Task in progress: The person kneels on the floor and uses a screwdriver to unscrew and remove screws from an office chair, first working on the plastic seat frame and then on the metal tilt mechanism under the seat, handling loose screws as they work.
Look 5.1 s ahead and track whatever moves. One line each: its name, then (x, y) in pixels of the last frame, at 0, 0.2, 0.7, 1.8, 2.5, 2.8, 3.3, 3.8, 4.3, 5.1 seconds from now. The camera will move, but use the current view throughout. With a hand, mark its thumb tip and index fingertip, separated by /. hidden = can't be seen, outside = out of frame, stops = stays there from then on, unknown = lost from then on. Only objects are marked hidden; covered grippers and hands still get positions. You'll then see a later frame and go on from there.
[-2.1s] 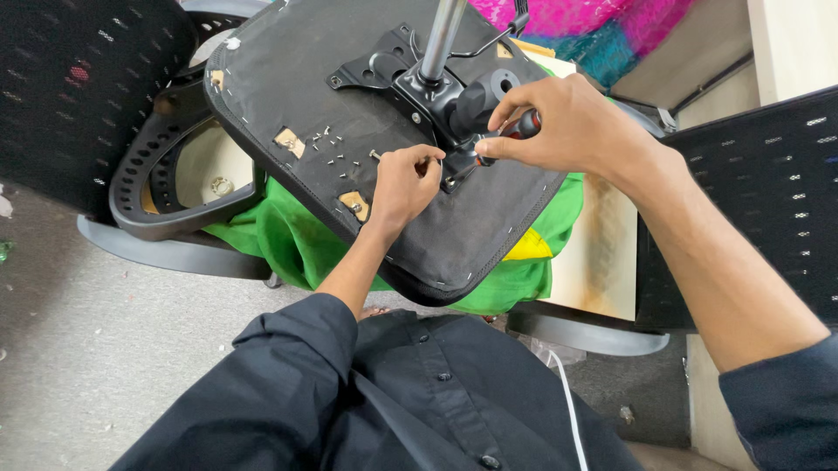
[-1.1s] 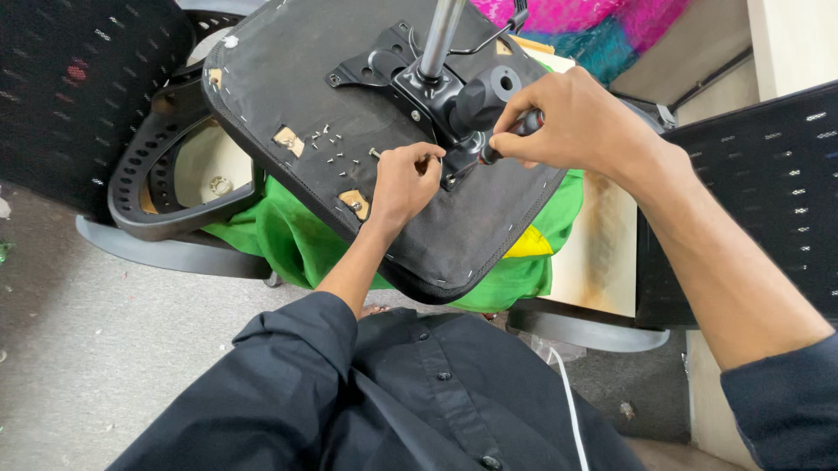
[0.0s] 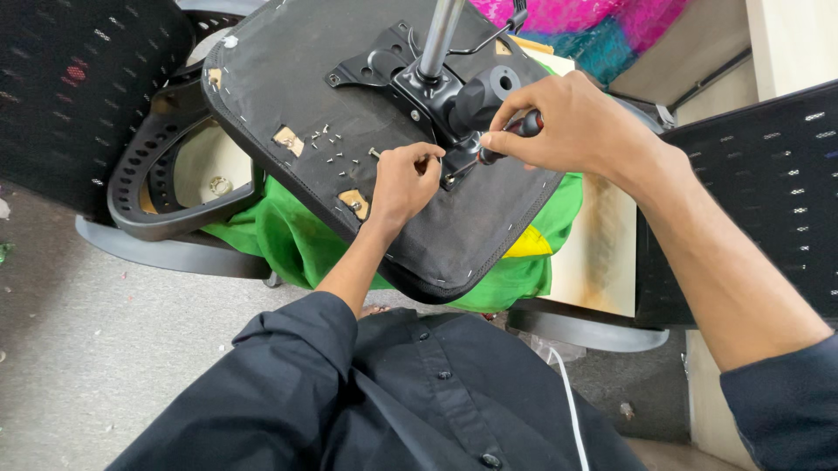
right hand: (492, 144)/(502, 134) (500, 142)/(506, 139) (494, 149)/(505, 136) (501, 153)/(493, 132) (492, 145)/(495, 116) (494, 155)/(491, 121) (500, 138)/(504, 125) (470, 142)/(496, 145) (498, 152)/(490, 129) (499, 161)/(486, 144)

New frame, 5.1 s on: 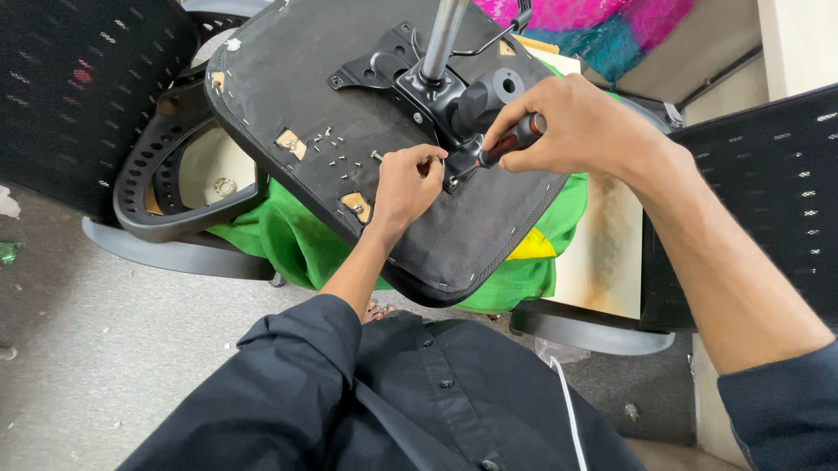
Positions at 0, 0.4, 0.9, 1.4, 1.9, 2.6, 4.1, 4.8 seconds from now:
right hand: (505, 163)/(492, 146) (493, 138)/(497, 136) (497, 146)/(516, 137) (502, 159)/(498, 135) (505, 151)/(506, 132) (510, 154)/(506, 128) (508, 155)/(494, 127) (505, 158)/(507, 119)

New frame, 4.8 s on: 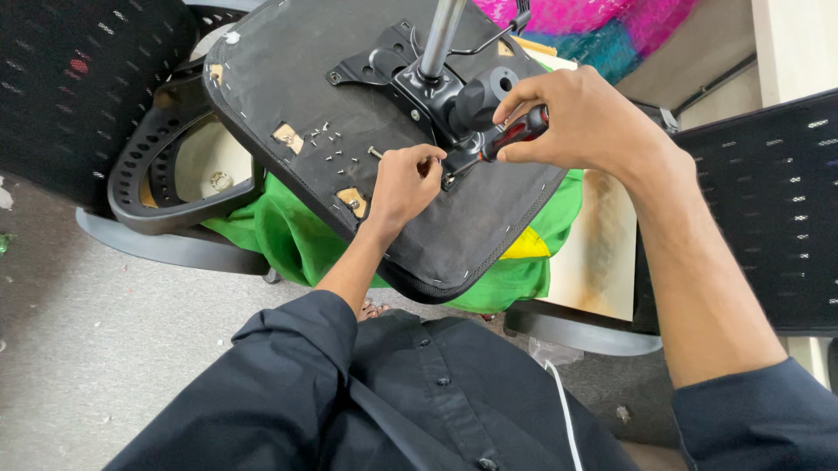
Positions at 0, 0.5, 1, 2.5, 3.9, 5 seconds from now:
red and black screwdriver: (504, 141) (508, 139) (499, 125) (495, 122) (493, 133) (495, 125)
right hand: (503, 155)/(505, 117) (506, 142)/(513, 114) (482, 128)/(507, 103) (485, 130)/(497, 91) (485, 138)/(486, 105) (479, 120)/(495, 103)

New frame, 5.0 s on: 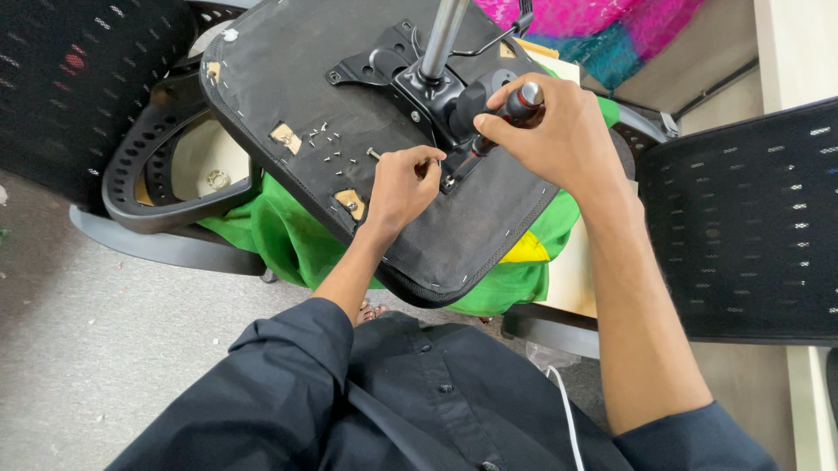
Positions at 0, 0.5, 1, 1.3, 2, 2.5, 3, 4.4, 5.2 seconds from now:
left hand: (432, 163)/(440, 154) (432, 161)/(440, 152) (450, 165)/(461, 135) (455, 176)/(469, 152) (466, 167)/(468, 154) (465, 164)/(469, 150) (466, 159)/(470, 151) (469, 164)/(468, 153) (473, 162)/(470, 148)
right hand: (482, 122)/(498, 105) (479, 141)/(497, 111) (491, 144)/(493, 92) (493, 140)/(499, 87) (494, 132)/(504, 77) (490, 116)/(509, 66) (485, 105)/(510, 72) (491, 128)/(491, 81) (487, 114)/(500, 68)

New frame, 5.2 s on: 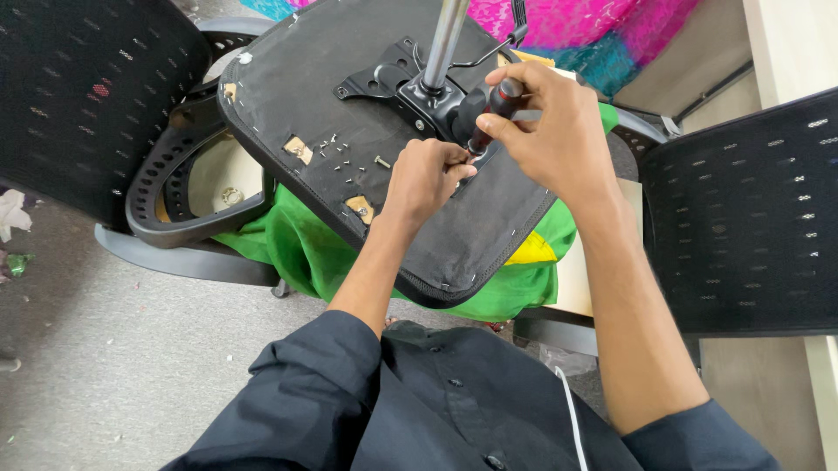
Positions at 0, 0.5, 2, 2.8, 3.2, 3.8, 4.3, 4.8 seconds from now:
red and black screwdriver: (487, 126) (483, 130) (495, 132) (532, 140) (504, 185) (520, 178) stops
left hand: (474, 171)/(470, 158) (469, 173)/(467, 160) (460, 180)/(466, 161) (457, 196)/(447, 184) (462, 200)/(451, 180) (461, 198)/(452, 174) (469, 198)/(456, 175) (461, 195)/(457, 155)
right hand: (484, 124)/(494, 81) (491, 133)/(500, 94) (517, 134)/(490, 118) (561, 149)/(569, 127) (561, 173)/(546, 177) (579, 175)/(548, 179) stops

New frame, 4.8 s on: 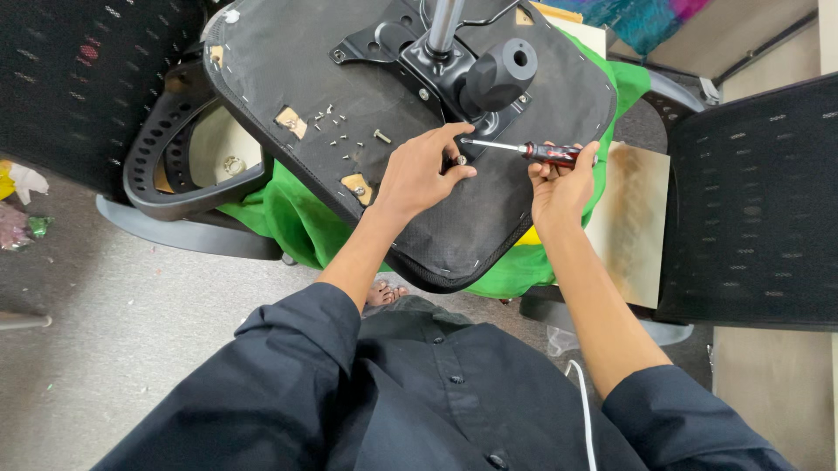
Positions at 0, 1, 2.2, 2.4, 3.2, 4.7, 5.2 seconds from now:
left hand: (471, 172)/(469, 128) (471, 176)/(462, 115) (462, 168)/(461, 126) (466, 174)/(451, 118) (474, 180)/(455, 101) (471, 176)/(465, 120) (467, 175)/(467, 116)

